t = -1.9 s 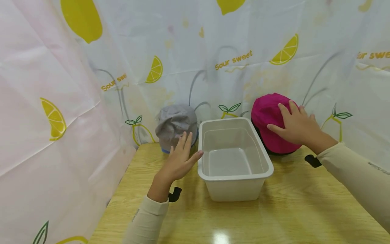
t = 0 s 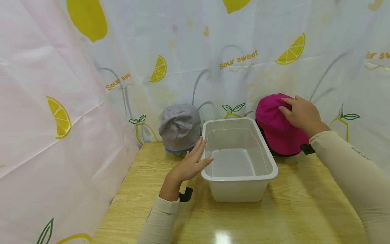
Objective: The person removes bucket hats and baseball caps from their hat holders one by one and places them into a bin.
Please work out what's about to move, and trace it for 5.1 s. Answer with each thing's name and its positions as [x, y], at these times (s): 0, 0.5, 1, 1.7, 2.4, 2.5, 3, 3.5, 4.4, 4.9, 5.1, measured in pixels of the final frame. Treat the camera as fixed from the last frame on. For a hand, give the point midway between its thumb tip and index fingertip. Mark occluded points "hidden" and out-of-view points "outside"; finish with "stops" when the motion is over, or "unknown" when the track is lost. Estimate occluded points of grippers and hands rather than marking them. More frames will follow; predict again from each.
magenta baseball cap: [279, 124] [279, 124] [279, 124] [281, 123] [282, 114] [283, 113] [283, 108] [277, 101] [255, 102] [243, 106] [239, 110]
right hand: [278, 103] [278, 103] [279, 104] [281, 100] [287, 89] [288, 87] [289, 79] [284, 70] [262, 68] [248, 75] [244, 78]

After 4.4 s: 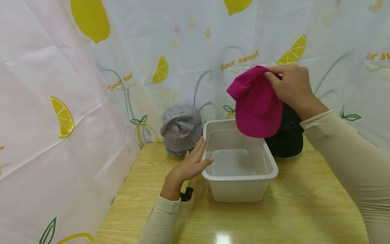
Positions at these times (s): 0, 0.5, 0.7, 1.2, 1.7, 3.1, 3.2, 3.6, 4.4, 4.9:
magenta baseball cap: [256, 102] [244, 106] [239, 110] [233, 120] [232, 132] [232, 152] [232, 152] [232, 156] [231, 162] [232, 160]
right hand: [263, 68] [249, 75] [245, 78] [236, 92] [233, 106] [229, 132] [230, 133] [228, 142] [231, 160] [224, 155]

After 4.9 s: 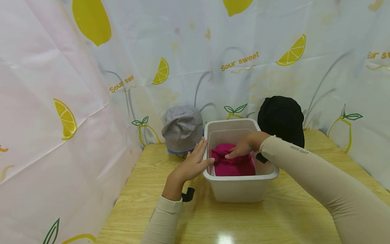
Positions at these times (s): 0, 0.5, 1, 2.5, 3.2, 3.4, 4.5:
right hand: [225, 156] [225, 137] [233, 123] [261, 103] [269, 102] [271, 102] [280, 102]

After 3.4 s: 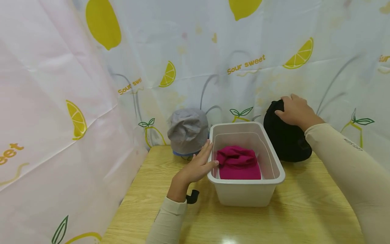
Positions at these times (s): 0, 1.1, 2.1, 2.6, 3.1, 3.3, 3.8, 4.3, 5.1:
black baseball cap: [285, 133] [286, 131] [286, 130] [287, 130] [286, 130] [287, 130] [289, 128] [291, 125] [293, 115]
right hand: [278, 105] [287, 105] [287, 106] [290, 107] [289, 109] [290, 108] [294, 104] [296, 98] [303, 85]

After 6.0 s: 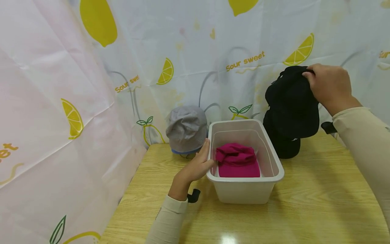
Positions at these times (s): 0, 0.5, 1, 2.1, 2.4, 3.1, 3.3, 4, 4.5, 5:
black baseball cap: [293, 102] [287, 99] [280, 100] [268, 104] [263, 107] [251, 114] [249, 114] [239, 125] [238, 134] [238, 142]
right hand: [306, 70] [300, 65] [293, 65] [276, 69] [271, 73] [259, 79] [255, 79] [245, 90] [241, 102] [238, 112]

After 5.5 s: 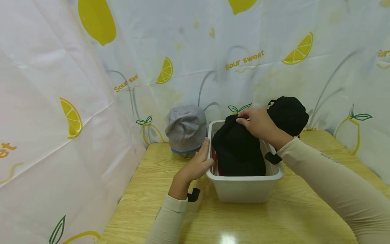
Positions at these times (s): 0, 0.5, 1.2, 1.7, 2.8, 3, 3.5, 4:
black baseball cap: [238, 148] [236, 149] [237, 152] [237, 154] [237, 158] stops
right hand: [235, 120] [233, 127] [231, 130] [232, 135] [231, 150] [231, 151] [232, 153] [232, 155]

